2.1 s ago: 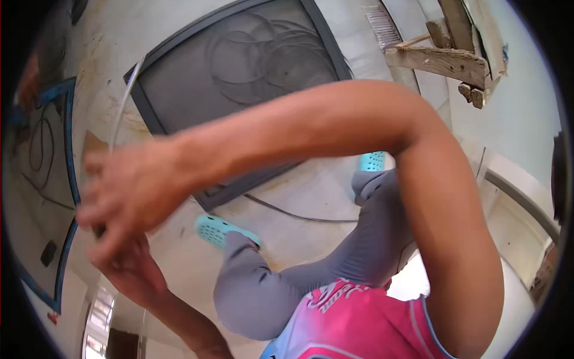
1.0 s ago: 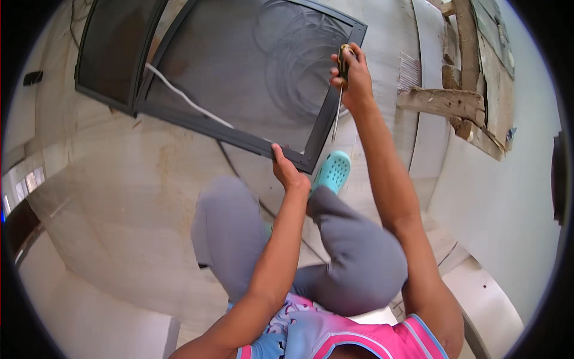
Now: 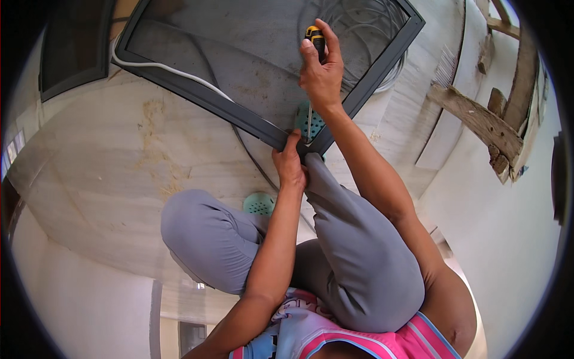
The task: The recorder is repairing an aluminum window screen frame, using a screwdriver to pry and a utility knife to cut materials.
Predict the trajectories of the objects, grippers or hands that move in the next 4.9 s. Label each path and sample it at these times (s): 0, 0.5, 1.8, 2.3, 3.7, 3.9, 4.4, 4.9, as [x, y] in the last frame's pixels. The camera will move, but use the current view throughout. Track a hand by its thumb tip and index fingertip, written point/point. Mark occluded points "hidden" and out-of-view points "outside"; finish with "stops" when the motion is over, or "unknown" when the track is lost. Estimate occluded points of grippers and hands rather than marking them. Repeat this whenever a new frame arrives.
dark aluminum window screen frame: [265, 45] [262, 45] [260, 51] [265, 45] [274, 41] [270, 46] [275, 50] [271, 51]
yellow and black screwdriver: [314, 72] [310, 73] [305, 81] [314, 45] [321, 74] [317, 66] [317, 77] [309, 78]
white rubber spline strip: [170, 69] [168, 70] [171, 67] [168, 64] [176, 52] [174, 64] [184, 62] [182, 61]
right hand: [305, 42]/[314, 24] [300, 45]/[310, 28] [293, 59]/[306, 37] [311, 17]/outside [319, 36]/[333, 18] [320, 37]/[333, 21] [310, 51]/[324, 33] [296, 57]/[311, 36]

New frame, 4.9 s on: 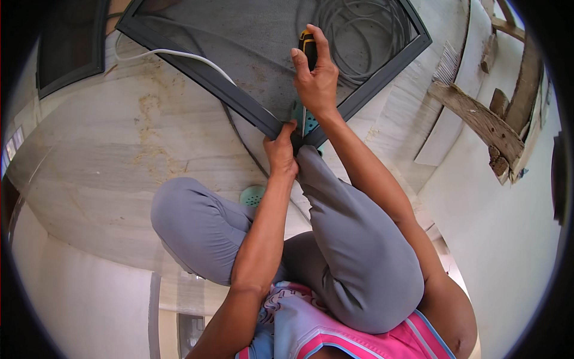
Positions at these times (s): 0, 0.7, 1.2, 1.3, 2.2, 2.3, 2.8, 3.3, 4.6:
dark aluminum window screen frame: [271, 43] [282, 12] [314, 10] [311, 2] [308, 27] [305, 26] [306, 23] [307, 31] [308, 28]
yellow and black screwdriver: [307, 72] [426, 100] [420, 147] stops
white rubber spline strip: [179, 54] [202, 44] [253, 66] [239, 64] [259, 115] [256, 114] [222, 92] [257, 24] [234, 30]
left hand: [292, 122]/[287, 119] [289, 111]/[290, 114] [248, 19]/[225, 15] outside [161, 88]/[177, 82] [171, 101]/[181, 86] [124, 100]/[118, 103] [288, 124]/[304, 104] [298, 115]/[305, 109]
right hand: [294, 50]/[310, 29] [423, 82]/[437, 73] [380, 98]/[379, 96] [372, 92]/[371, 89] [305, 125]/[310, 99] [304, 124]/[311, 99] [303, 124]/[314, 104] [315, 123]/[318, 106] [319, 121]/[319, 110]

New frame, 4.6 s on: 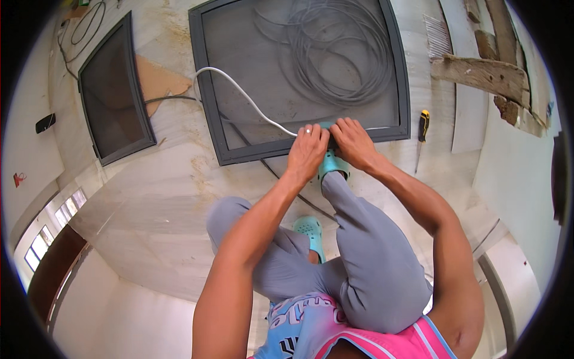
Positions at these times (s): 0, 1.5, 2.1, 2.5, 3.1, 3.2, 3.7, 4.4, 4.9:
dark aluminum window screen frame: [298, 67] [300, 66] [301, 68] [301, 67] [302, 68] [304, 65] [301, 89] [306, 104] [309, 98]
white rubber spline strip: [242, 92] [236, 90] [237, 96] [238, 98] [233, 98] [230, 95] [163, 144] [186, 137] [175, 135]
left hand: [319, 144]/[322, 137] [305, 142]/[306, 136] [303, 142]/[306, 136] [302, 143]/[305, 136] [298, 144]/[300, 135] [299, 143]/[301, 133] [266, 164]/[268, 155] [300, 160]/[300, 157] [292, 161]/[283, 144]
right hand: [340, 143]/[335, 133] [319, 143]/[321, 132] [373, 145]/[374, 126] [374, 147]/[373, 128] [383, 146]/[383, 127] [389, 143]/[391, 124] [436, 164]/[434, 157] [446, 182]/[443, 172] [440, 170]/[440, 160]

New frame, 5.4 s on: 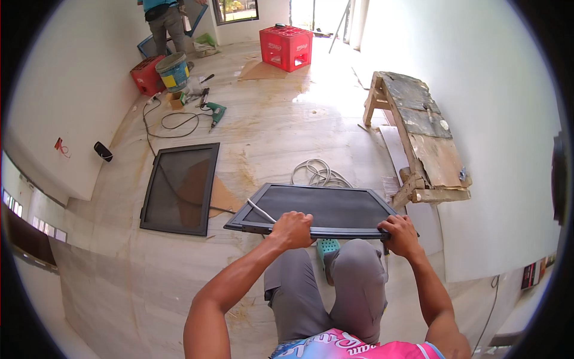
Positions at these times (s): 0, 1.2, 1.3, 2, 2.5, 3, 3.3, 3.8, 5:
white rubber spline strip: [260, 210] [247, 211] [248, 210] [246, 214] [244, 206] [241, 211] hidden hidden hidden
left hand: [314, 236]/[303, 227] [280, 237]/[278, 226] [278, 234]/[277, 224] [278, 232]/[278, 226] [277, 236]/[270, 224] [277, 236]/[268, 224] [269, 233]/[260, 224] [269, 235]/[256, 224] [280, 243]/[262, 233]
right hand: [384, 235]/[380, 229] [386, 237]/[381, 229] [385, 238]/[381, 229] [385, 236]/[381, 229] [384, 238]/[381, 229] [385, 238]/[381, 229] [384, 238]/[380, 230] [385, 238]/[382, 230] [401, 236]/[420, 222]

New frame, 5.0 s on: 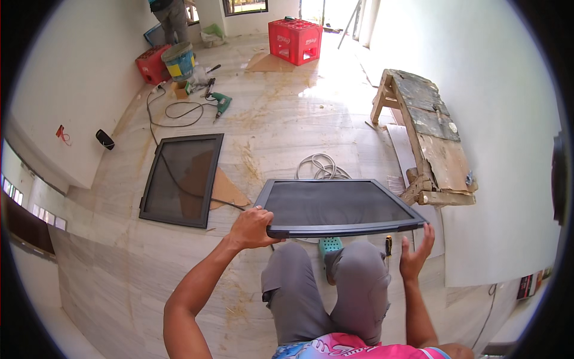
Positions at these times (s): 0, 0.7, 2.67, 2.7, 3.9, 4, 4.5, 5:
dark aluminum window screen frame: [330, 204] [324, 204] [341, 213] [339, 215] [342, 236] [340, 237] [337, 233] [330, 229]
white rubber spline strip: hidden hidden [259, 322] [256, 325] [379, 272] [375, 269] [316, 279] [310, 281]
left hand: [283, 239]/[265, 228] [296, 259]/[272, 250] [106, 343]/[102, 328] [94, 352]/[88, 333] [368, 275]/[371, 268] [364, 275]/[368, 269] [362, 269]/[369, 265] [363, 293]/[365, 275]
right hand: [406, 238]/[426, 225] [370, 202]/[367, 207] [392, 234]/[378, 221] [392, 234]/[378, 221] [398, 256]/[400, 245] [397, 258]/[398, 247] [394, 259]/[398, 246] [377, 293]/[378, 275]

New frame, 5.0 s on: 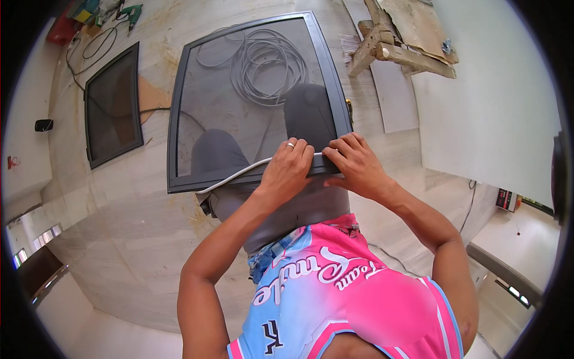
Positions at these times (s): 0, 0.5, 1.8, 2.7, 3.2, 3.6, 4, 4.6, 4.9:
dark aluminum window screen frame: [253, 101] [243, 101] [219, 83] [216, 102] [218, 101] [224, 109] [216, 118] stops
yellow and black screwdriver: [350, 112] [350, 112] [350, 112] [350, 112] [350, 112] [355, 120] [258, 55] [237, 99] [239, 100]
white rubber spline strip: [242, 171] [232, 173] [194, 144] [202, 158] [205, 160] [200, 156] stops
left hand: [313, 177]/[311, 154] [306, 156]/[306, 147] [260, 137]/[262, 124] [281, 166]/[260, 153] [279, 157]/[261, 156] [235, 162]/[220, 172] [232, 162]/[240, 160] stops
right hand: [331, 177]/[328, 153] [321, 150]/[319, 142] [287, 147]/[277, 115] [262, 108]/[262, 113] [267, 105]/[265, 111] [346, 111]/[358, 101] [261, 35]/[262, 26] [228, 76]/[230, 67] [229, 79]/[232, 67]

